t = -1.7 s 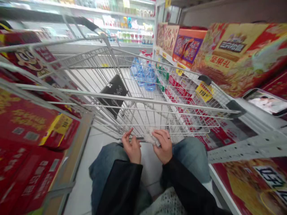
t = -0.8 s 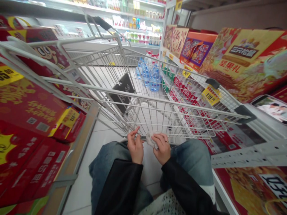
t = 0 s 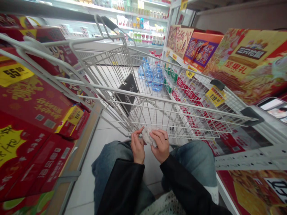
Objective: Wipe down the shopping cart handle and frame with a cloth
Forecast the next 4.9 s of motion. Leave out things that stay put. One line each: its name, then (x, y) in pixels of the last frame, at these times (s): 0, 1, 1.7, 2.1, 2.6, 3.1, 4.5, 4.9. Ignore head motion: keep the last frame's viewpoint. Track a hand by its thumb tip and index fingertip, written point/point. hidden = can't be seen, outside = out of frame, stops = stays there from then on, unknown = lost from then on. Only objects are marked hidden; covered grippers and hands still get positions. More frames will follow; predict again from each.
light grey cloth: (148, 137) (145, 135) (141, 138) (142, 141) (134, 133) (128, 127) (124, 118) (132, 121)
left hand: (136, 134)/(141, 133) (135, 133)/(132, 128) (129, 134)/(131, 133) (129, 134)/(131, 134) (128, 135)/(130, 135) (119, 133)/(123, 134) (112, 122)/(117, 121) (116, 126)/(117, 121)
right hand: (155, 142)/(149, 134) (151, 141)/(145, 134) (147, 143)/(140, 136) (148, 144)/(143, 138) (139, 139)/(132, 132) (135, 134)/(127, 124) (132, 127)/(125, 116) (143, 131)/(135, 121)

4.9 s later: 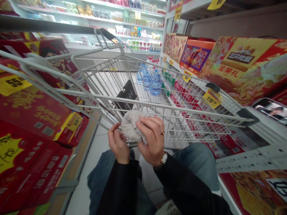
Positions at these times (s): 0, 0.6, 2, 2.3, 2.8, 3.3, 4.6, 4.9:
light grey cloth: (133, 125) (135, 121) (144, 120) (145, 129) (148, 129) (152, 129) (159, 120) (158, 128)
right hand: (143, 135)/(136, 125) (142, 131)/(136, 120) (153, 130)/(148, 121) (153, 135)/(147, 127) (156, 133)/(151, 126) (159, 134)/(154, 126) (167, 129)/(165, 120) (165, 133)/(161, 126)

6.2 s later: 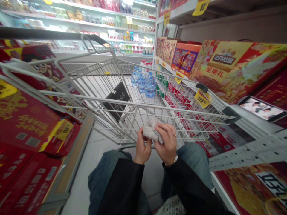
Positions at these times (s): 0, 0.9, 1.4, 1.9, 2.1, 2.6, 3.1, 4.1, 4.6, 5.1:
light grey cloth: (152, 130) (154, 132) (154, 132) (154, 134) (156, 128) (155, 128) (158, 129) (163, 128) (164, 129) (163, 131)
left hand: (149, 137)/(144, 128) (142, 133)/(143, 128) (141, 132)/(143, 129) (140, 132)/(142, 128) (139, 132)/(140, 128) (139, 132)/(140, 128) (140, 132)/(140, 128) (139, 131)/(140, 128) (136, 131)/(137, 129) (134, 131)/(135, 129)
right hand: (159, 135)/(154, 127) (162, 137)/(158, 129) (161, 138)/(157, 130) (161, 138)/(157, 130) (164, 136)/(160, 128) (162, 135)/(159, 127) (165, 136)/(162, 128) (168, 134)/(166, 127) (170, 136)/(169, 128) (169, 136)/(167, 129)

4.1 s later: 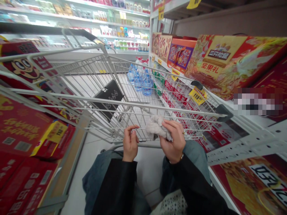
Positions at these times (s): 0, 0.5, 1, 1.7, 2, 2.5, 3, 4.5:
light grey cloth: (157, 127) (158, 128) (157, 130) (158, 134) (158, 131) (158, 133) (158, 131) (164, 131)
left hand: (134, 131)/(135, 128) (130, 131)/(132, 129) (128, 131)/(129, 129) (126, 134)/(124, 133) (147, 134)/(145, 126) (145, 133)/(145, 127) stops
right hand: (163, 133)/(161, 126) (165, 135)/(163, 127) (163, 135)/(161, 129) (165, 139)/(161, 132) (167, 137)/(164, 130) (165, 137)/(162, 130) (164, 137)/(162, 131) (170, 136)/(169, 130)

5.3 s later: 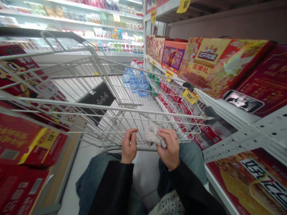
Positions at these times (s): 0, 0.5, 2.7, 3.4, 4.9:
right hand: (160, 139)/(157, 133) (161, 139)/(158, 135) (162, 144)/(159, 138) (163, 147)/(158, 139) (165, 144)/(161, 137)

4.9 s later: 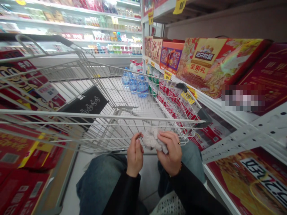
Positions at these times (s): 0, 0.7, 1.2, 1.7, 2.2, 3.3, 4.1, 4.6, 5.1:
light grey cloth: (153, 139) (154, 140) (157, 141) (157, 140) (158, 140) (164, 139) (163, 141) (165, 141) (170, 140)
right hand: (162, 145)/(157, 138) (163, 145)/(159, 139) (164, 145)/(160, 139) (165, 144)/(161, 139) (167, 144)/(163, 139) (170, 143)/(168, 139) (171, 144)/(167, 140) (173, 143)/(170, 139) (176, 143)/(175, 140)

